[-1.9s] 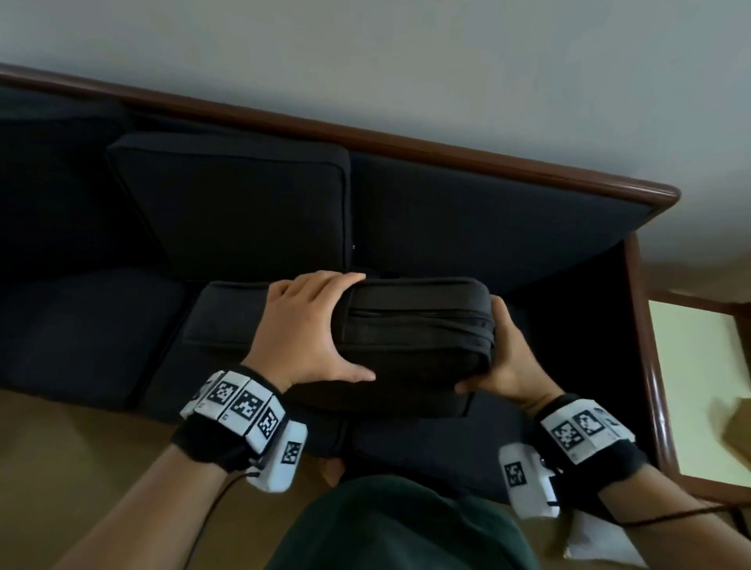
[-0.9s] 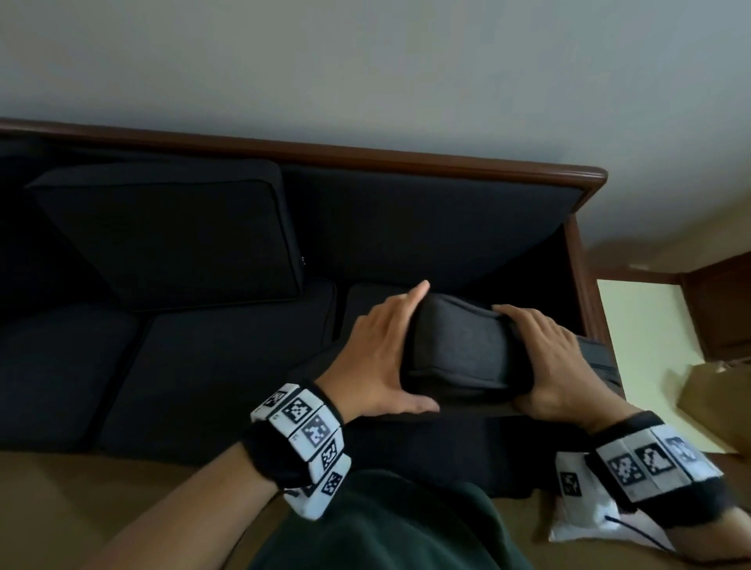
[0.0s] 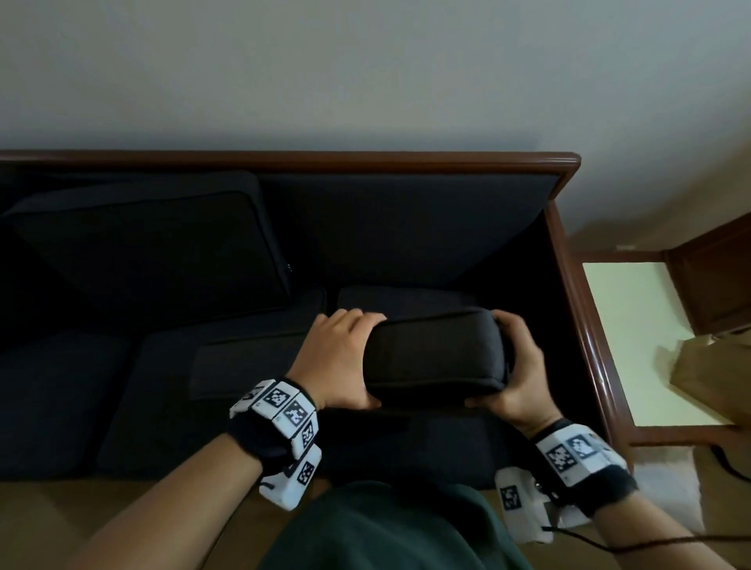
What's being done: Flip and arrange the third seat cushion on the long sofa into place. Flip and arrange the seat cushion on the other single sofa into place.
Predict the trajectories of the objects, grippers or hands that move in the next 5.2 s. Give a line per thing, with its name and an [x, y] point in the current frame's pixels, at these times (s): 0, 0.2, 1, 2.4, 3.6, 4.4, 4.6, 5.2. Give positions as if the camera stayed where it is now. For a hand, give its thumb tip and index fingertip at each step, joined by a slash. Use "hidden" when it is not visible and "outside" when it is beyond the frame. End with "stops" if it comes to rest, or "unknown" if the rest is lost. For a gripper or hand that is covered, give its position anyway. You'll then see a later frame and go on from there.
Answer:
dark grey sofa cushion: [358, 367] [372, 374] [424, 397] [466, 266] hidden hidden hidden hidden
left hand: [384, 404]/[383, 320] [391, 404]/[375, 335] [324, 345]/[314, 347] unknown
right hand: [460, 401]/[479, 312] [487, 413]/[500, 337] [558, 371]/[562, 384] unknown

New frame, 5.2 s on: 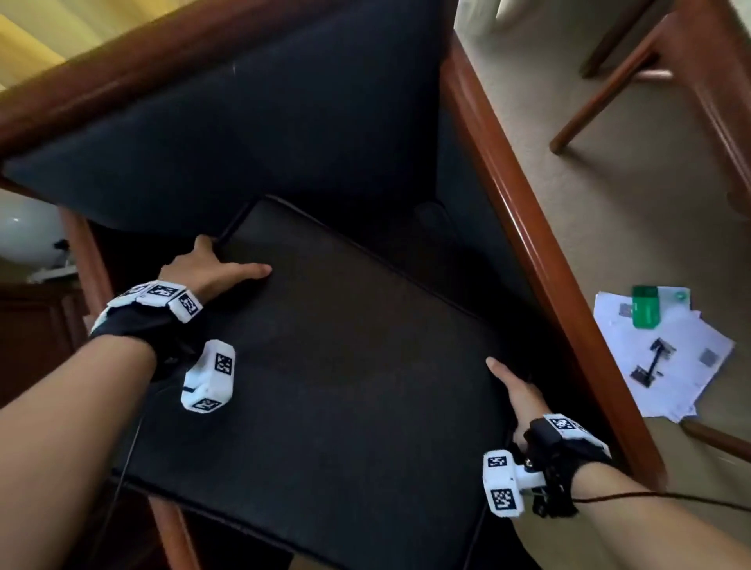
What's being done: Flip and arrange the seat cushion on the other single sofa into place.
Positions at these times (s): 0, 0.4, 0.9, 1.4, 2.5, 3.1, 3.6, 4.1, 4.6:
dark grey zippered cushion: [323, 388] [328, 414] [238, 490] [300, 433] hidden outside outside outside outside
left hand: [269, 264]/[215, 246] [182, 294]/[147, 292] outside outside outside outside/[44, 476] outside unknown
right hand: [489, 363]/[501, 376] [520, 367]/[507, 381] outside/[657, 308] [606, 339]/[601, 332] unknown

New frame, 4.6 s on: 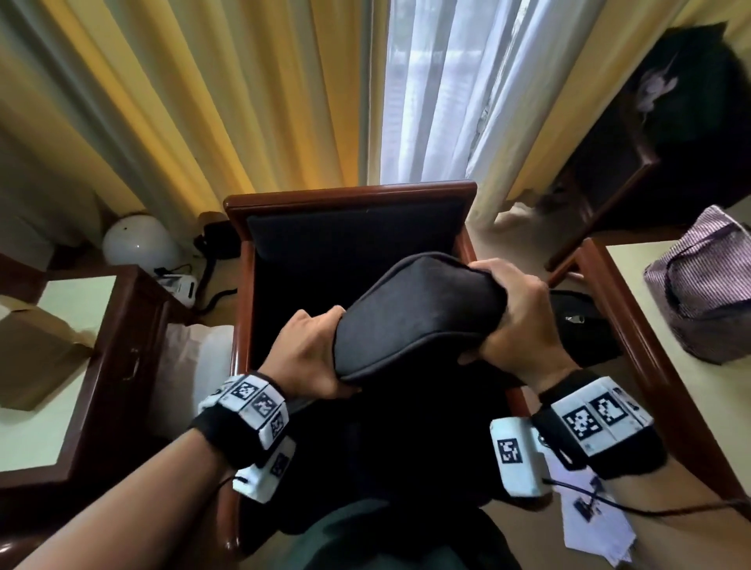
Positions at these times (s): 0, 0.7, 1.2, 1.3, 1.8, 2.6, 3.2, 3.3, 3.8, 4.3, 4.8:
dark grey zippered cushion: [422, 358] [362, 362] [354, 365] [352, 357] [371, 265] [365, 262] [372, 287] [374, 300] [375, 316] [368, 309] [373, 287]
left hand: [363, 391]/[342, 335] [349, 369]/[333, 318] [217, 377]/[201, 389] [216, 365]/[197, 382] [205, 217]/[190, 227] [270, 258]/[237, 248] [256, 278]/[261, 285] [260, 303]/[268, 312] [256, 320]/[263, 323] [270, 305]/[276, 310] [262, 272]/[272, 277]
right hand: [449, 352]/[459, 274] [458, 343]/[471, 289] [475, 291]/[476, 282] [480, 278]/[479, 273] [515, 201]/[508, 203] [456, 232]/[471, 226] [474, 243]/[473, 263] [477, 261]/[481, 266] [486, 296]/[481, 297] [471, 298]/[477, 304] [472, 257]/[477, 267]

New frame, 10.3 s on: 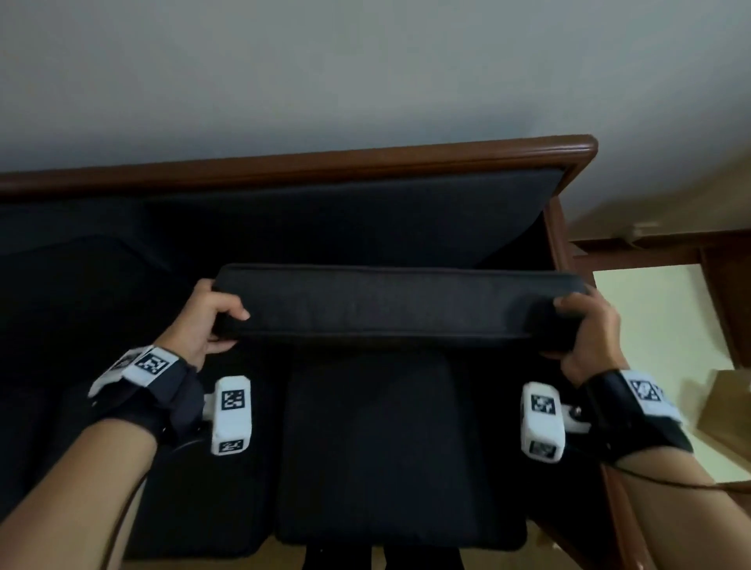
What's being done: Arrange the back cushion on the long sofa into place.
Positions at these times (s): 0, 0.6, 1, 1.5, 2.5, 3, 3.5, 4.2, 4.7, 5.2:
dark grey sofa cushion: [399, 311] [397, 258] [390, 262] [367, 264] stops
dark grey sofa cushion: [76, 294] [76, 294] [76, 294] [76, 294] [76, 294] [76, 294] [76, 294] [34, 330] [36, 368] [69, 277]
left hand: [241, 315]/[240, 290] [272, 232]/[244, 232] [265, 235]/[236, 234] unknown
right hand: [554, 306]/[554, 283] [515, 213]/[538, 217] [508, 217]/[527, 223] unknown

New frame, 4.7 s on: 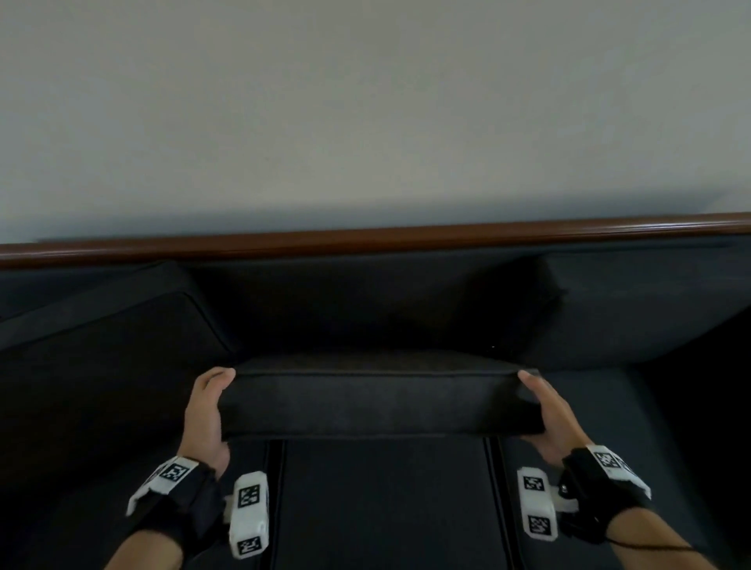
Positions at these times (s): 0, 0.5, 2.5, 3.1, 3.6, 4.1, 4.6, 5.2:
dark grey sofa cushion: [378, 397] [395, 317] [281, 331] stops
dark grey sofa cushion: [100, 376] [100, 376] [100, 376] [100, 376] [100, 376] [86, 381] [94, 436] [106, 372]
left hand: [238, 370]/[238, 368] [293, 301]/[282, 281] unknown
right hand: [513, 375]/[505, 378] [508, 301]/[532, 289] unknown

